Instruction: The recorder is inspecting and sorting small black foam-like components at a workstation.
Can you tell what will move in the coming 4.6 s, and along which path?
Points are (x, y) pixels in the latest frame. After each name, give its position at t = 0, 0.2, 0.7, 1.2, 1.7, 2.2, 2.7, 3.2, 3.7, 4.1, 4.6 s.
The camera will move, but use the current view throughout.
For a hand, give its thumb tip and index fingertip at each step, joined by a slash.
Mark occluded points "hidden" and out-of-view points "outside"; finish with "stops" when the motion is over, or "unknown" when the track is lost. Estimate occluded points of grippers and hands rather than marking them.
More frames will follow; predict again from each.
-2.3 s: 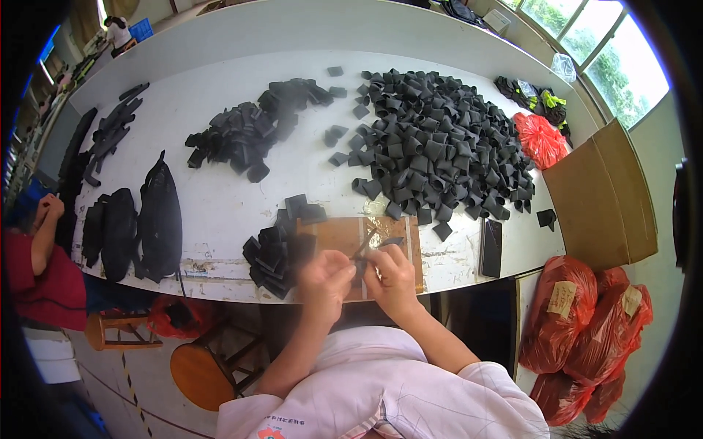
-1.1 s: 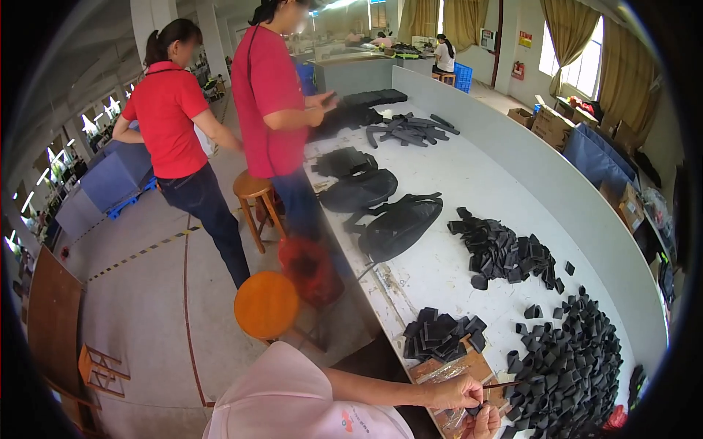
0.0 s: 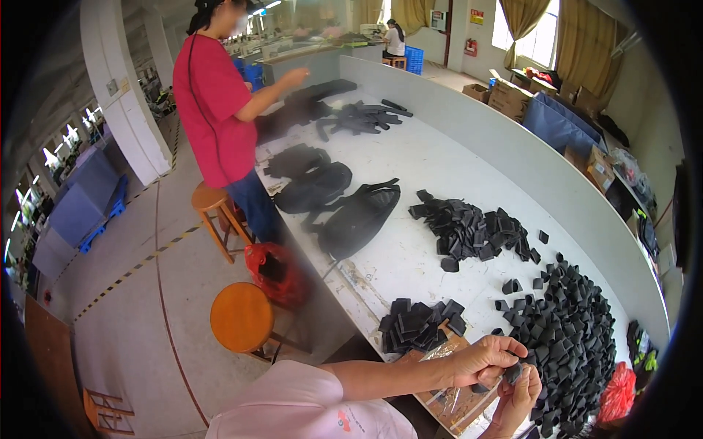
small black fabric sleeve: (512, 372) (508, 373) (488, 374) (484, 378) (482, 375) (490, 376) (495, 369) (492, 374) (480, 363) stops
left hand: (516, 357)/(522, 354) (510, 358)/(517, 355) (488, 361)/(494, 359) (488, 368)/(495, 368) (482, 364)/(487, 365) (483, 371)/(493, 365) (489, 366)/(498, 363) (492, 365)/(497, 363) (477, 346)/(478, 349) (484, 367)/(492, 359) (483, 363)/(483, 360)
right hand: (530, 365)/(519, 371) (521, 366)/(509, 373) (498, 371)/(488, 378) (603, 161)/(608, 140) (479, 385)/(505, 365) (479, 382)/(501, 371) (485, 372)/(491, 373) (483, 374)/(492, 370) (485, 374)/(489, 370) (484, 372)/(488, 370) (479, 369)/(485, 367)

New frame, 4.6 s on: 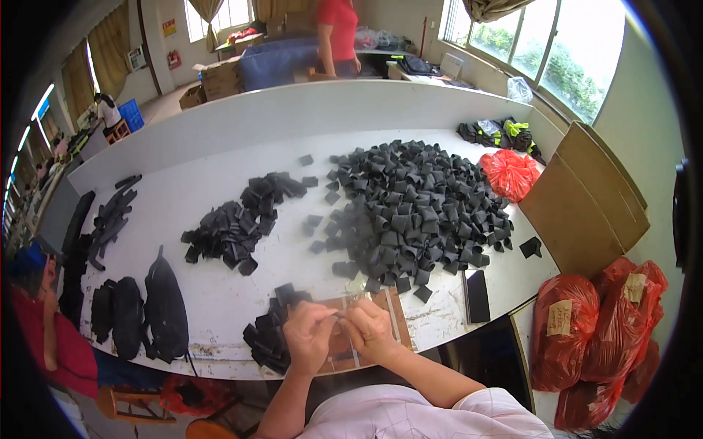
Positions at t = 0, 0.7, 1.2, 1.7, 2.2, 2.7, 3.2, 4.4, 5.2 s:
small black fabric sleeve: (339, 316) (328, 312) (325, 314) (347, 308) hidden hidden hidden hidden hidden
small black fabric sleeve: hidden hidden hidden (273, 293) (289, 290) (317, 328) (368, 353) (347, 343) (339, 318)
left hand: (335, 316)/(333, 314) (319, 315)/(324, 320) (312, 311)/(318, 313) (330, 308)/(335, 313) (284, 287)/(276, 283) (314, 323)/(301, 310) (354, 347)/(357, 342) (340, 347)/(336, 335) (327, 314)/(326, 303)
right hand: (342, 320)/(343, 315) (341, 317)/(341, 312) (343, 320)/(342, 314) (352, 309)/(361, 311) (396, 268)/(390, 271) (346, 348)/(348, 345) (367, 330)/(368, 335) (353, 336)/(354, 338) (343, 302)/(346, 314)

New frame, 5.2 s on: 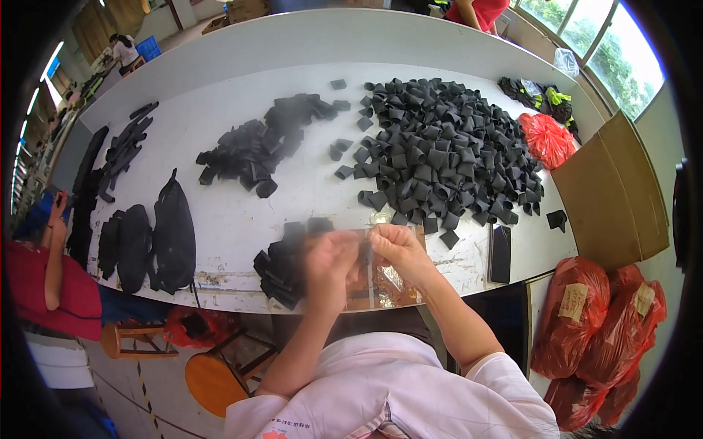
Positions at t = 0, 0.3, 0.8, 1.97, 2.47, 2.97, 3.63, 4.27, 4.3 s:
small black fabric sleeve: (366, 252) (375, 250) (370, 247) (355, 247) (369, 247) (363, 248) (366, 249) (444, 127) (446, 130)
left hand: (351, 246)/(351, 234) (360, 250)/(361, 230) (369, 251)/(372, 237) (331, 248)/(337, 240) (353, 248)/(358, 240) (349, 249)/(351, 245) (357, 249)/(366, 242) (321, 226)/(305, 209) (321, 227)/(305, 213)
right hand: (371, 235)/(371, 249) (371, 266)/(383, 239) (369, 255)/(373, 245) (366, 255)/(367, 241) (372, 255)/(375, 249) (369, 255)/(369, 246) (367, 257)/(370, 250) (438, 165)/(427, 167) (433, 182)/(422, 183)

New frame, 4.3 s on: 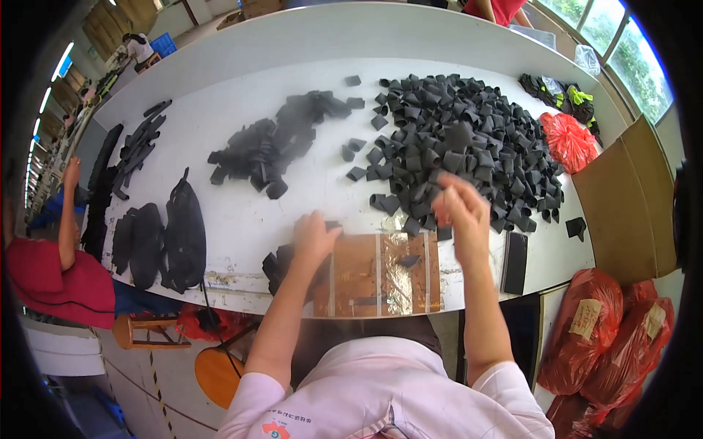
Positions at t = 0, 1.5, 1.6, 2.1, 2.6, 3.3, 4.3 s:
small black fabric sleeve: (331, 227) (399, 291) (397, 293) (384, 293) (380, 302) (374, 291) (370, 263)
left hand: (332, 230)/(316, 216) (384, 296)/(384, 285) (383, 297)/(384, 286) (374, 292)/(374, 290) (375, 299)/(372, 296) (363, 285)/(366, 278) (360, 258)/(356, 236)
right hand: (444, 191)/(434, 191) (407, 278)/(400, 284) (407, 276)/(401, 286) (393, 288)/(398, 286) (385, 296)/(385, 293) (385, 288)/(385, 293) (375, 250)/(378, 259)

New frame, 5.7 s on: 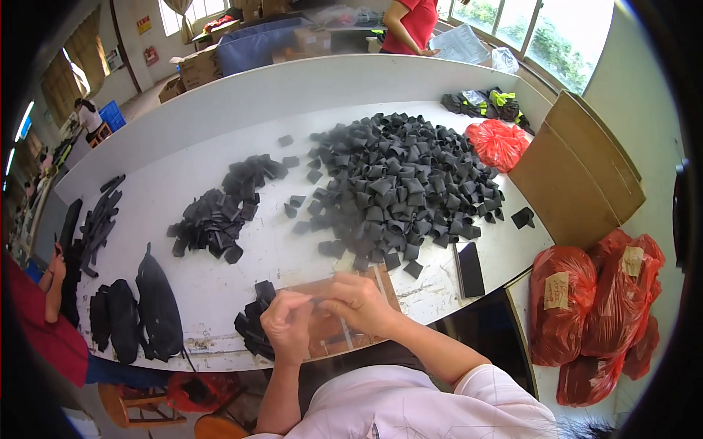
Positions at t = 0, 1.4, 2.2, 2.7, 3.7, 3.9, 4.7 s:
small black fabric sleeve: (316, 301) (303, 309) (311, 308) (314, 307) (315, 218) hidden hidden
large heap of black fabric sleeves: (401, 189) (401, 189) (401, 189) (401, 189) (401, 189) (401, 189) (401, 163)
left hand: (310, 301)/(309, 299) (316, 303)/(312, 302) (315, 306)/(313, 312) (318, 304)/(318, 313) (317, 226)/(305, 219) (322, 251)/(293, 225) (344, 193)/(333, 171)
right hand: (324, 304)/(325, 299) (343, 322)/(347, 319) (353, 318)/(364, 319) unknown

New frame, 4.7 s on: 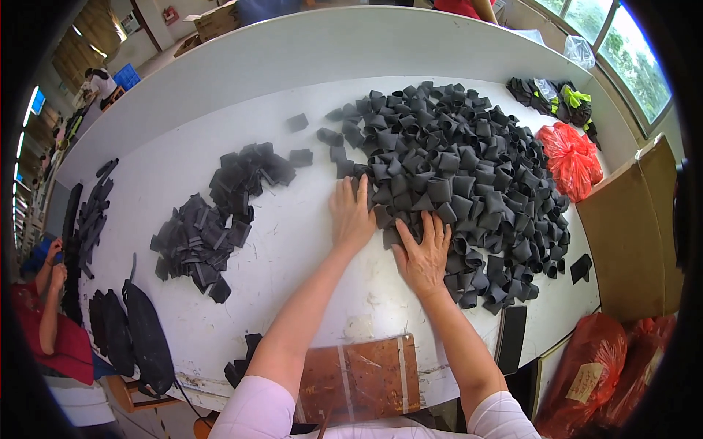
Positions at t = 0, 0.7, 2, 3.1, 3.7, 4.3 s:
large heap of black fabric sleeves: (461, 184) (455, 182) (450, 181) (441, 186) (443, 189) (462, 189)
left hand: (375, 207)/(361, 177) (370, 200)/(357, 183) (365, 197)/(344, 178) (370, 193)/(345, 175) (367, 210)/(337, 191) (347, 245)/(321, 223)
right hand: (399, 250)/(399, 224) (403, 239)/(408, 212) (404, 236)/(411, 212) (411, 231)/(418, 206) (413, 229)/(419, 204) (400, 227)/(408, 201)

